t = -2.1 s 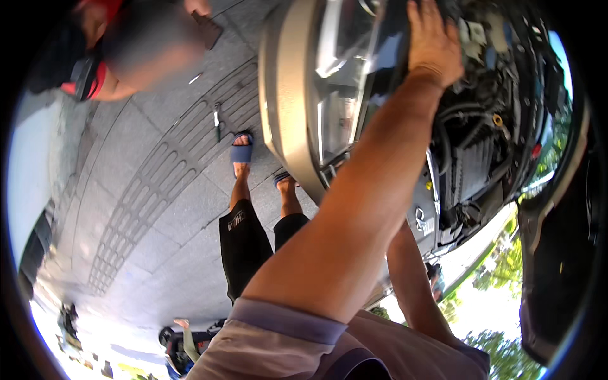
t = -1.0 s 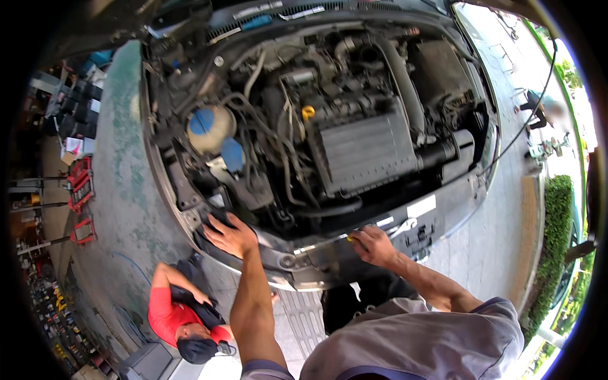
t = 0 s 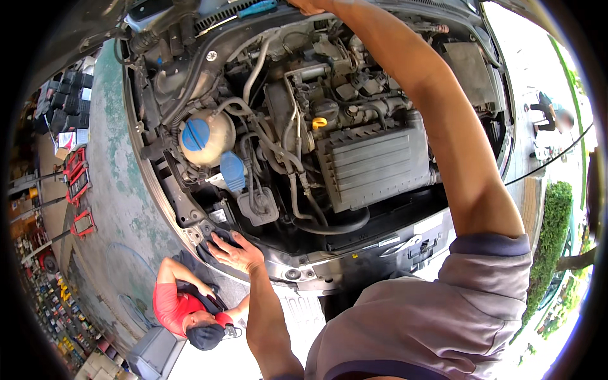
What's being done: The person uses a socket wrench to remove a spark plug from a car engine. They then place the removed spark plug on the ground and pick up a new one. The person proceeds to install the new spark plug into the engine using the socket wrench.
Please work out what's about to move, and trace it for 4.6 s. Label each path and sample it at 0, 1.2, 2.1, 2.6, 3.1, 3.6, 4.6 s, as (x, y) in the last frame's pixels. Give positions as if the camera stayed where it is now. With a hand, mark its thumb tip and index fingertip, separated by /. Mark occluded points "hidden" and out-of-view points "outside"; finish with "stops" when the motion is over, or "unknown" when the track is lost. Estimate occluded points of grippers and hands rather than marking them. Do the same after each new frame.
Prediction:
right hand: (302, 8)/(298, 4) (292, 5)/(286, 0) (368, 64)/(373, 60) (364, 66)/(369, 58) (365, 68)/(356, 60) (369, 53)/(360, 56) (369, 47)/(360, 53)

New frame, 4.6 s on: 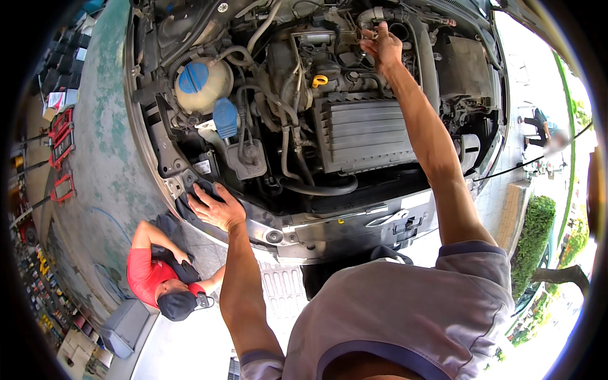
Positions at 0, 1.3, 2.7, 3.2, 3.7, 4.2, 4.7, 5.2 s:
right hand: (377, 24)/(367, 29) (377, 22)/(366, 25) (370, 23)/(363, 24) (348, 25)/(354, 29) (374, 17)/(365, 28) (374, 21)/(365, 27) (360, 39)/(352, 33) (377, 25)/(364, 30)

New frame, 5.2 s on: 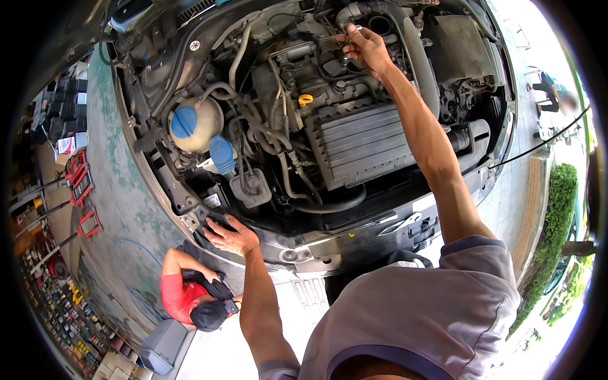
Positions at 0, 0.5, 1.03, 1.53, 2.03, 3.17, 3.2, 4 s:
small chrome socket wrench: (350, 47) (345, 39) (342, 44) (347, 43) (346, 43) outside outside outside
right hand: (352, 25)/(342, 33) (336, 52)/(342, 48) (335, 53)/(336, 49) (335, 52)/(333, 47) (339, 61)/(343, 59) outside outside outside

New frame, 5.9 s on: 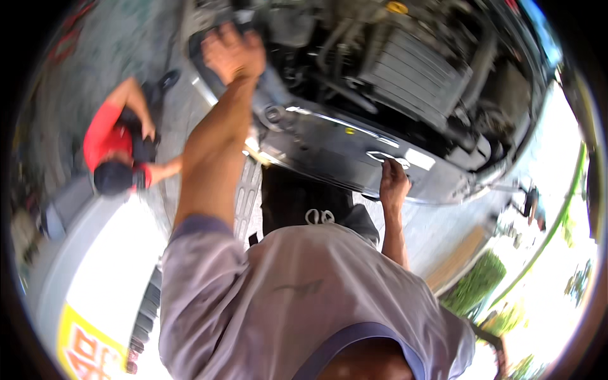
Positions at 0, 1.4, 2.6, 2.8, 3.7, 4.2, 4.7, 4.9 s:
long spark plug socket extension: (342, 124) hidden (357, 117) (381, 111) (513, 49) (485, 107) (439, 122) (451, 107)
ratchet handle with dark grip: hidden (265, 149) (263, 132) (294, 108) (314, 121) (313, 120) (312, 105) (312, 100)
left hand: (258, 31)/(233, 21) (266, 151)/(264, 153) (273, 123)/(275, 138) (305, 102)/(302, 119) (329, 115)/(322, 133) (327, 113)/(320, 131) (327, 100)/(317, 121) (327, 96)/(317, 116)
right hand: (388, 162)/(390, 158) (367, 124)/(381, 110) (330, 106)/(334, 103) (370, 105)/(377, 97) (525, 50)/(523, 50) (514, 104)/(500, 95) (442, 99)/(438, 106) (453, 79)/(454, 82)

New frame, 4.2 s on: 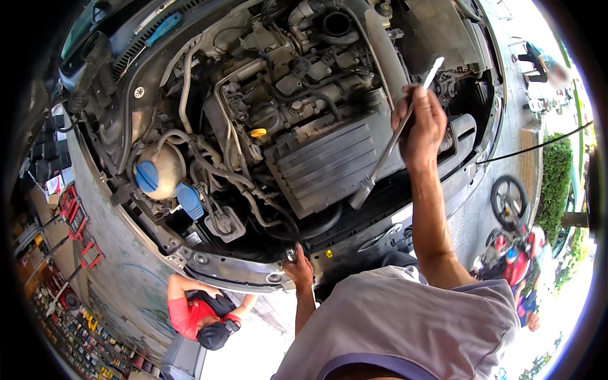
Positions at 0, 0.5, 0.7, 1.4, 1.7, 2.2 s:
long spark plug socket extension: (397, 134) (376, 182) (376, 149) (376, 134) (382, 139) (382, 139)
ratchet handle with dark grip: (293, 258) (284, 249) (280, 246) (318, 252) (334, 254) (334, 255)
left hand: (298, 244)/(304, 259) (288, 235)/(297, 253) (286, 233)/(293, 250) (324, 248)/(316, 246) (340, 254)/(337, 250) (339, 255)/(332, 248)
right hand: (422, 88)/(402, 91) (356, 168)/(361, 169) (348, 130)/(354, 126) (339, 106)/(347, 110) (342, 112)/(349, 116) (342, 112)/(350, 115)

